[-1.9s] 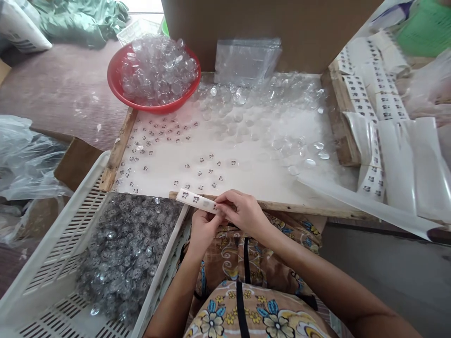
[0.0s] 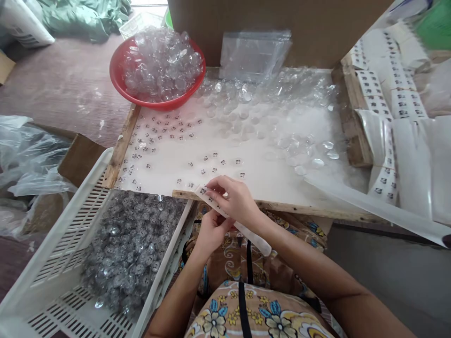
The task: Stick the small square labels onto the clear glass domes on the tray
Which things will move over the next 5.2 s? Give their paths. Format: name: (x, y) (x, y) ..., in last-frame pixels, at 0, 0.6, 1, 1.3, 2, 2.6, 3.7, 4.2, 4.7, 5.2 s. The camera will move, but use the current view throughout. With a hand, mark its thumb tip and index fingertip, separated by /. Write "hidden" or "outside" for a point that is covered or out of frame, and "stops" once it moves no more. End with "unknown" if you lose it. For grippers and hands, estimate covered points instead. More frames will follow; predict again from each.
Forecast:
small square printed label: (211, 198) (210, 196) (210, 196) (209, 196) (293, 149) (274, 152) (246, 166) stops
small square printed label: (203, 191) (201, 189) (200, 189) (199, 189) (200, 187) (200, 186) (202, 187) (208, 188) (277, 138) (287, 152)
left hand: (239, 217)/(232, 219) (241, 222)/(232, 218) (234, 215)/(232, 217) (234, 213)/(232, 216) (236, 211)/(234, 213) (238, 209)/(236, 210) (239, 210)/(237, 213) stops
right hand: (205, 192)/(204, 190) (208, 203)/(207, 190) (213, 198)/(212, 194) (213, 197)/(212, 199) (294, 150)/(299, 150) (278, 153)/(279, 153) (249, 164)/(246, 157) (211, 191)/(213, 188) (274, 143)/(278, 146) (290, 154)/(294, 155)

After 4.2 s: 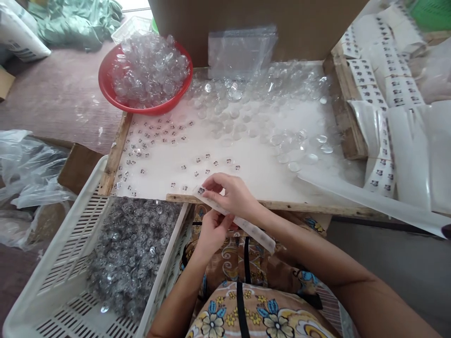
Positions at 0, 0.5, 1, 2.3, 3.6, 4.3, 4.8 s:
small square printed label: (201, 191) (267, 137) (281, 149) (280, 161) (243, 168) (236, 182) (239, 179)
right hand: (204, 193)/(205, 190) (264, 142)/(268, 145) (284, 151)/(288, 152) (283, 159)/(289, 162) (241, 167)/(248, 169) (236, 182)/(242, 183) (238, 176)/(244, 178)

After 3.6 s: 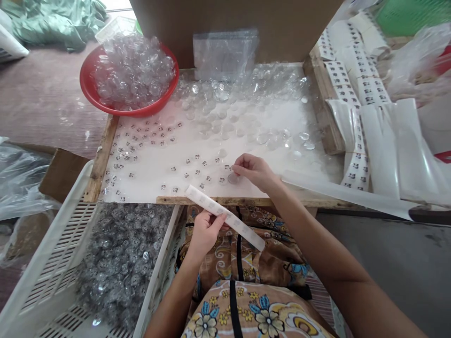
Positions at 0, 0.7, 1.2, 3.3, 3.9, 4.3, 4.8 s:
narrow white label strip: (225, 217) (226, 216) (224, 217) (224, 213) (231, 216) (218, 217) (215, 219)
long translucent backing sheet: (349, 195) (349, 195) (349, 195) (384, 150) (393, 150) (401, 151) (401, 151)
small square printed label: (232, 168) (225, 183) (228, 179) hidden hidden hidden hidden
left hand: (228, 214)/(227, 216) (228, 214)/(227, 215) (226, 214)/(226, 216) (232, 212)/(226, 212) (236, 213)/(231, 215) (222, 215)/(222, 217) (218, 217)/(220, 220)
right hand: (230, 167)/(237, 169) (225, 182)/(231, 183) (226, 176)/(233, 178) (397, 94)/(402, 97) (356, 93)/(364, 93) (222, 152)/(229, 153) (215, 178)/(215, 173)

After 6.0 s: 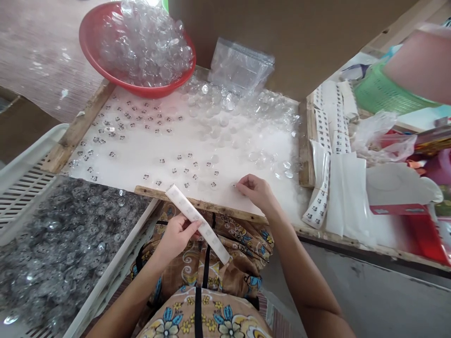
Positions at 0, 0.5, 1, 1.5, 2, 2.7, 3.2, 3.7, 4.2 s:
narrow white label strip: (199, 223) (198, 223) (196, 223) (198, 224) (205, 231) (191, 215) (202, 205) (197, 210) (198, 212)
narrow translucent cover strip: hidden hidden hidden hidden (205, 231) (190, 212) (201, 204) (372, 162) (365, 200)
left hand: (204, 222)/(202, 225) (204, 222)/(202, 224) (201, 223)/(200, 225) (203, 224)/(201, 225) (209, 229)/(207, 232) (193, 215)/(194, 211) (209, 210)/(209, 207) (204, 213)/(203, 209) (206, 215)/(203, 212)
right hand: (236, 185)/(240, 188) (234, 185)/(237, 187) (220, 184)/(213, 183) (226, 194)/(229, 196) (229, 193)/(229, 193) (203, 221)/(204, 222) (225, 207)/(225, 213) (374, 178)/(374, 182) (381, 190)/(381, 191)

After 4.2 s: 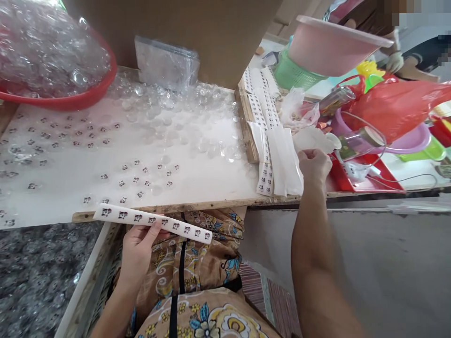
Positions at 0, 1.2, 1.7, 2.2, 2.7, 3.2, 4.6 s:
narrow white label strip: (154, 222) (119, 224) (122, 223) (123, 225) (117, 226) (121, 228) (118, 230)
small square printed label: (207, 236) (167, 213) (168, 213) (169, 218) (163, 218) stops
small square printed label: (197, 233) (154, 215) (156, 216) (157, 219) (151, 219) stops
left hand: (161, 222)/(161, 219) (122, 220)/(125, 220) (124, 219)/(127, 218) (124, 223)/(128, 221) (118, 224)/(122, 222) (122, 225)/(126, 223) (119, 227)/(123, 225)
right hand: (302, 153)/(302, 154) (192, 184)/(196, 185) (190, 182)/(191, 183) (173, 190)/(165, 189) (168, 193)/(169, 196) (178, 190)/(177, 190) (170, 210)/(171, 214)

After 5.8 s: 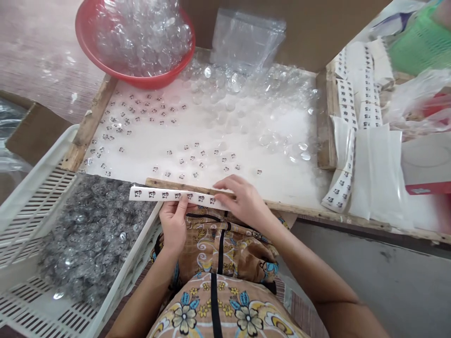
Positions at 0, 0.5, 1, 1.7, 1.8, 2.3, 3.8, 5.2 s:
narrow white label strip: (182, 197) (179, 195) (176, 197) (184, 198) (184, 198) (183, 198) (172, 195) (180, 196)
small square printed label: (212, 200) (215, 174) (220, 178) hidden hidden hidden hidden hidden
right hand: (220, 191)/(217, 191) (219, 174)/(220, 176) (227, 177)/(225, 179) (244, 176)/(243, 181) (244, 177)/(243, 181) (248, 183)/(248, 184) (245, 178)/(244, 180) (215, 162)/(210, 165)

